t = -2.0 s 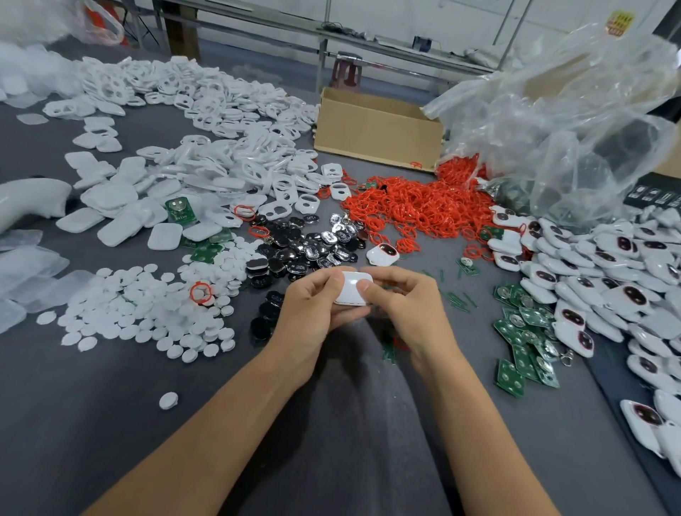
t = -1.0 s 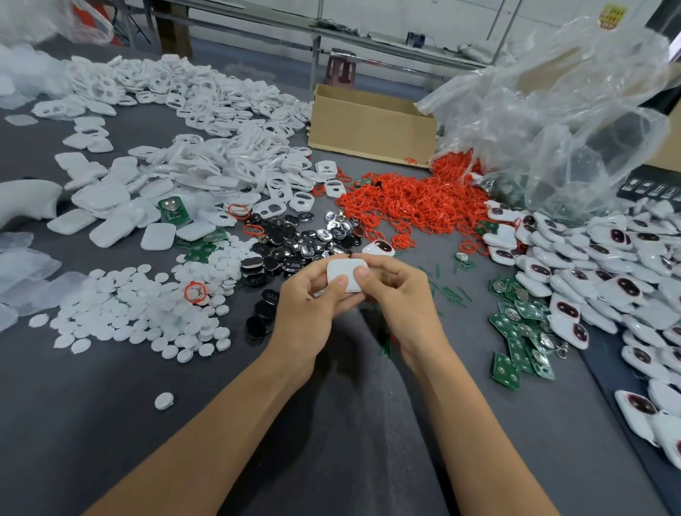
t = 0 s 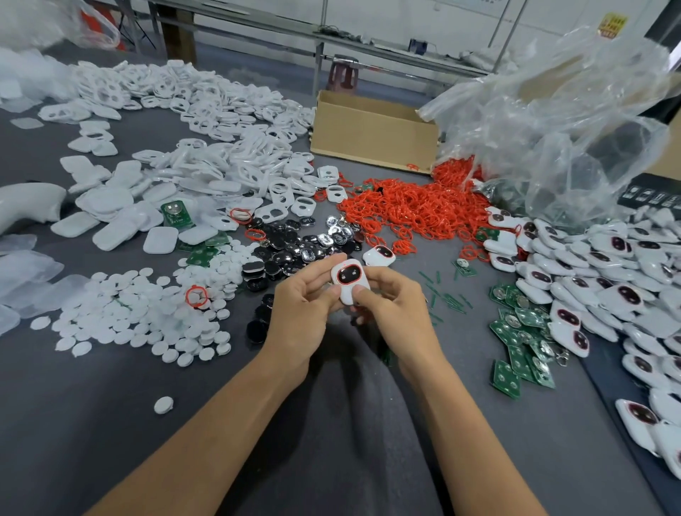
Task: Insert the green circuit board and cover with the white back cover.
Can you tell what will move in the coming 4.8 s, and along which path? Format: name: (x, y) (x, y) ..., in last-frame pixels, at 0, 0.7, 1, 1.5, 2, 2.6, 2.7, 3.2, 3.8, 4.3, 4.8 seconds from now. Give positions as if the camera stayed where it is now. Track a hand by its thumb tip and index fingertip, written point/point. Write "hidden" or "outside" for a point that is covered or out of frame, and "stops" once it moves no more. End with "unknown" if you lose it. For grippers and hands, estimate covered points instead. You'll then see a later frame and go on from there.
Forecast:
white toy device with red-rimmed black face: (350, 281) (354, 283) (361, 290) (361, 290) (362, 280) (378, 295) (369, 297) (379, 269) (354, 295) (362, 289) (359, 293)
left hand: (340, 290)/(349, 257) (345, 290)/(356, 257) (349, 297)/(365, 266) (348, 296)/(364, 264) (340, 307)/(362, 260) (309, 283)/(321, 251) (311, 285)/(324, 252) (308, 284)/(320, 252) (306, 282)/(315, 252) (308, 288)/(320, 257) (308, 287)/(321, 258)
right hand: (354, 292)/(346, 274) (357, 291)/(345, 282) (360, 301)/(347, 291) (357, 300)/(347, 290) (345, 293)/(348, 277) (363, 290)/(361, 280) (352, 302)/(349, 283) (348, 277)/(377, 253) (323, 308)/(348, 297) (351, 294)/(347, 287) (357, 301)/(345, 290)

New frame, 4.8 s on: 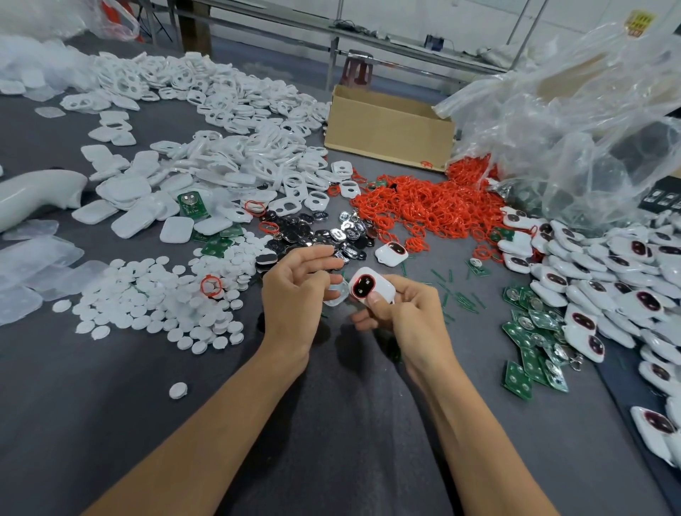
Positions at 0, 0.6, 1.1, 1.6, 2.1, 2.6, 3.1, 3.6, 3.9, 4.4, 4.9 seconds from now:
white toy device with red-rimmed black face: (371, 288) (367, 299) (355, 298) (373, 267) (446, 238) (345, 303) (381, 260) (379, 266) (398, 254) (370, 289) (366, 273)
left hand: (321, 280)/(334, 252) (318, 281)/(330, 252) (318, 280)/(330, 252) (329, 274)/(342, 249) (322, 269)/(333, 249) (321, 262)/(333, 249) (353, 269)/(365, 253) (324, 263)/(335, 254) (321, 258)/(332, 250) stops
right hand: (369, 297)/(358, 285) (345, 310)/(359, 288) (331, 308)/(348, 287) (366, 282)/(377, 254) (411, 247)/(432, 226) (344, 282)/(354, 267) (372, 277)/(388, 237) (377, 274)/(382, 240) (380, 278)/(388, 244) (366, 290)/(368, 257) (363, 280)/(366, 247)

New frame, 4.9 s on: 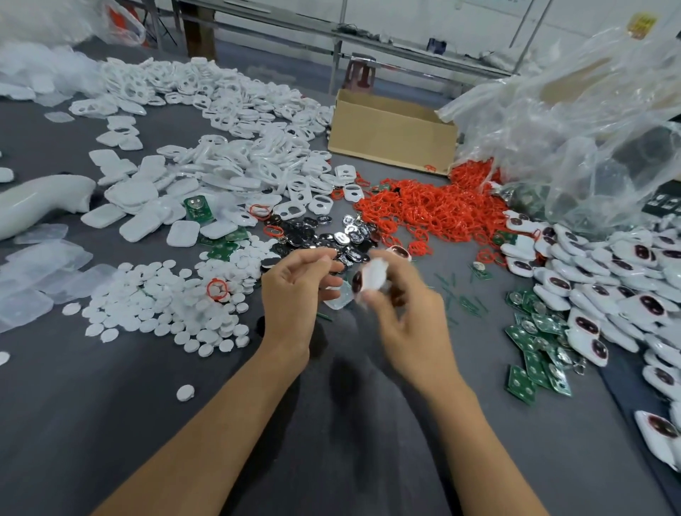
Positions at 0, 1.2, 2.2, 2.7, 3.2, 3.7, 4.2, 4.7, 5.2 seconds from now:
white toy device with red-rimmed black face: (370, 278) (385, 276) hidden hidden hidden hidden hidden hidden hidden
white toy device with red-rimmed black face: (396, 256) (396, 256) (392, 260) (383, 276) (377, 294) (392, 276) (393, 280) (387, 283) (378, 288)
left hand: (326, 260)/(336, 253) (368, 279)/(376, 257) (342, 266)/(351, 260) (335, 261)/(340, 255) (335, 260)/(340, 257) (335, 259)/(340, 256) (375, 291)/(383, 265) (372, 294)/(379, 259) (370, 294)/(381, 256)
right hand: (366, 284)/(370, 251) (383, 286)/(374, 267) (404, 270)/(382, 235) (375, 285)/(385, 264) (366, 302)/(381, 278) (369, 301)/(385, 275) (399, 269)/(387, 285) (391, 287)/(380, 282) (379, 300)/(369, 291)

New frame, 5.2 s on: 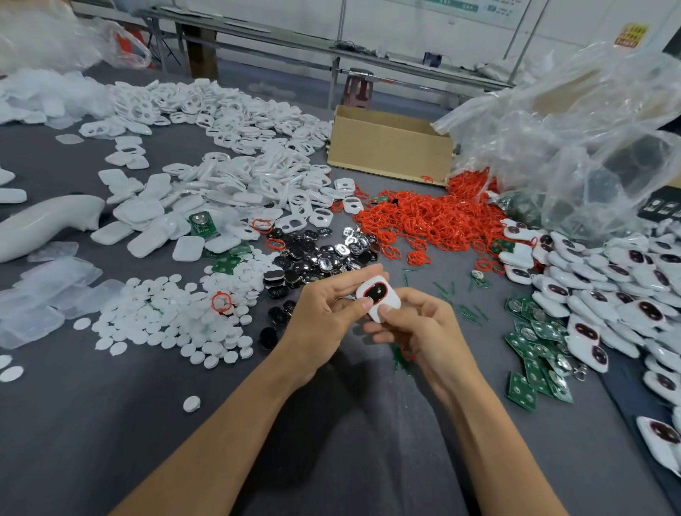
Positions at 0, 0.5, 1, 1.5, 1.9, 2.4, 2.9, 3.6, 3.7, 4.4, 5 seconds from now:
white toy device with red-rimmed black face: (378, 298) (381, 304) (377, 304) (379, 298) (379, 305) (359, 286) (359, 287) (359, 306) (360, 315) (388, 282) (387, 286)
left hand: (371, 304)/(380, 267) (376, 304)/(391, 273) (375, 300)/(389, 274) (380, 289)/(397, 274) (378, 291)/(396, 278) (352, 273)/(371, 284) (368, 299)/(367, 279) (365, 296)/(370, 296) (371, 300)/(376, 311) (329, 260)/(342, 274) (329, 260)/(344, 277)
right hand: (379, 310)/(370, 301) (378, 318)/(366, 310) (371, 318)/(360, 298) (372, 315)/(357, 296) (370, 317)/(357, 306) (371, 300)/(365, 300) (378, 296)/(377, 311) (369, 312)/(355, 274) (370, 315)/(352, 283) (397, 285)/(388, 288) (381, 298)/(374, 296)

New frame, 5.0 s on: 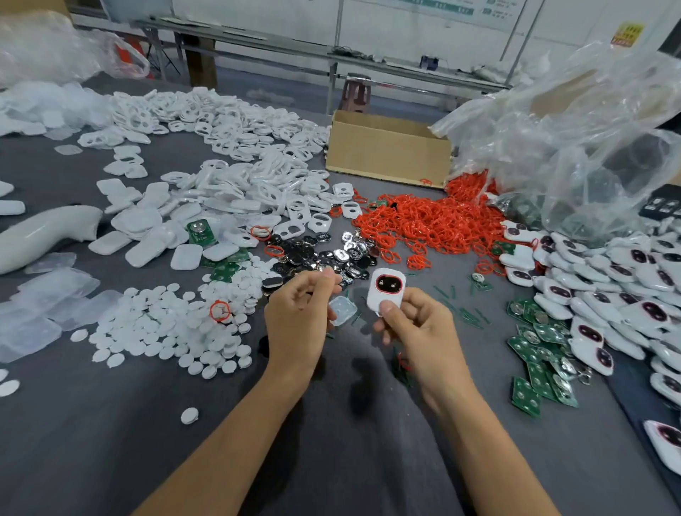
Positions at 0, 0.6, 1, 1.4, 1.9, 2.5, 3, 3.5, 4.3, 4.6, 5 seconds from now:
white toy device with red-rimmed black face: (386, 291) (381, 307) (367, 303) (363, 316) (361, 325) (371, 298) (373, 306) (383, 315) (376, 311) (370, 313) (375, 311)
left hand: (328, 267)/(342, 284) (327, 264)/(346, 282) (358, 298)/(366, 281) (351, 298)/(354, 308) (321, 276)/(328, 282) (353, 281)/(358, 272) (364, 319)/(368, 269) (371, 329)/(384, 282) (338, 269)/(359, 267) (322, 265)/(351, 266) (340, 269)/(354, 267)
right hand: (380, 304)/(373, 302) (377, 320)/(364, 308) (366, 313)/(369, 285) (373, 311)/(367, 305) (361, 331)/(352, 308) (380, 308)/(376, 285) (380, 316)/(374, 293) (389, 327)/(379, 311) (355, 324)/(371, 297) (345, 324)/(366, 298) (354, 314)/(368, 307)

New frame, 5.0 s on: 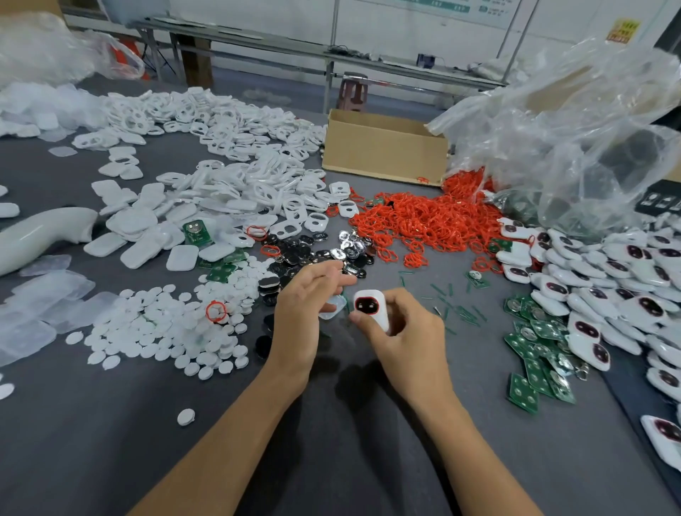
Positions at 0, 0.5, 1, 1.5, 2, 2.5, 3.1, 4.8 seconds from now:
white toy device with red-rimmed black face: (371, 310) (375, 307) (365, 305) (367, 308) (356, 314) (351, 321) (370, 288) hidden
left hand: (336, 268)/(350, 265) (332, 273)/(350, 269) (353, 299)/(360, 287) (346, 309)/(356, 309) (311, 279)/(323, 273) (314, 275)/(325, 274) (340, 288)/(354, 278) unknown
right hand: (350, 313)/(364, 305) (368, 320)/(359, 298) (354, 314)/(365, 291) (350, 313)/(358, 291) (353, 309)/(353, 292) (347, 311)/(348, 294) (374, 299)/(374, 275) unknown

